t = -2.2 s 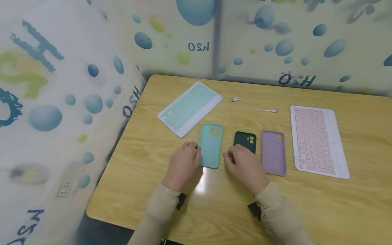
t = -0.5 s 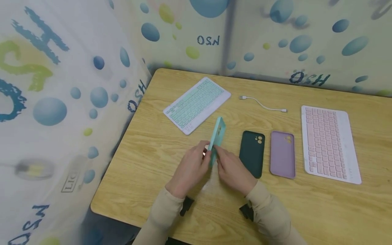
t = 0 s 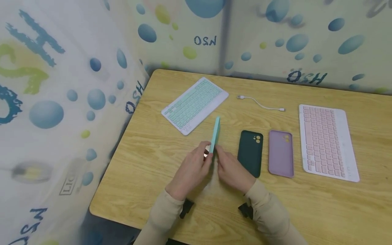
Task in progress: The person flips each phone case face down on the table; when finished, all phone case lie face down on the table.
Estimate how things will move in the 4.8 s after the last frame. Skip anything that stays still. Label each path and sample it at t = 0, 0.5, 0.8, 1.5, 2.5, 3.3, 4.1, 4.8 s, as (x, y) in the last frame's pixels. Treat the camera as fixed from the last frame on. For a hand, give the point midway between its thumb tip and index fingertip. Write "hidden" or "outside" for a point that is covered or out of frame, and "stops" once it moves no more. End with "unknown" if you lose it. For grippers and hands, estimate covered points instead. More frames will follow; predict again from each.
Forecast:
left hand: (209, 150) (212, 149) (215, 150) (211, 154) (210, 155) (210, 155) (226, 155) (240, 164)
right hand: (213, 152) (222, 150) (224, 152) (217, 157) (214, 158) (215, 158) (249, 155) (251, 160)

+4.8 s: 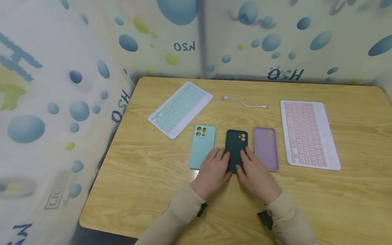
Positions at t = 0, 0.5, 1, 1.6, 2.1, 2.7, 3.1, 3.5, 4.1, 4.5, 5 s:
left hand: (227, 163) (227, 163) (225, 161) (229, 160) (229, 158) (234, 158) (235, 162) (235, 164) (231, 165) stops
right hand: (237, 158) (237, 157) (236, 156) (234, 156) (232, 156) (239, 150) (243, 153) (242, 153) (239, 157) (237, 159) (236, 161)

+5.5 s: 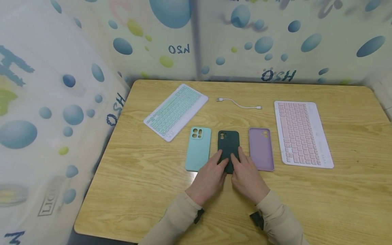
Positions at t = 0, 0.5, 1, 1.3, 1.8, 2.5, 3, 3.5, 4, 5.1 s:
left hand: (223, 166) (223, 165) (243, 165) (253, 166) (255, 166) (255, 163) (258, 164) (258, 160) (259, 157) (261, 163)
right hand: (231, 163) (232, 162) (259, 159) (264, 161) (265, 161) (265, 160) (265, 160) (264, 160) (261, 159) (271, 156)

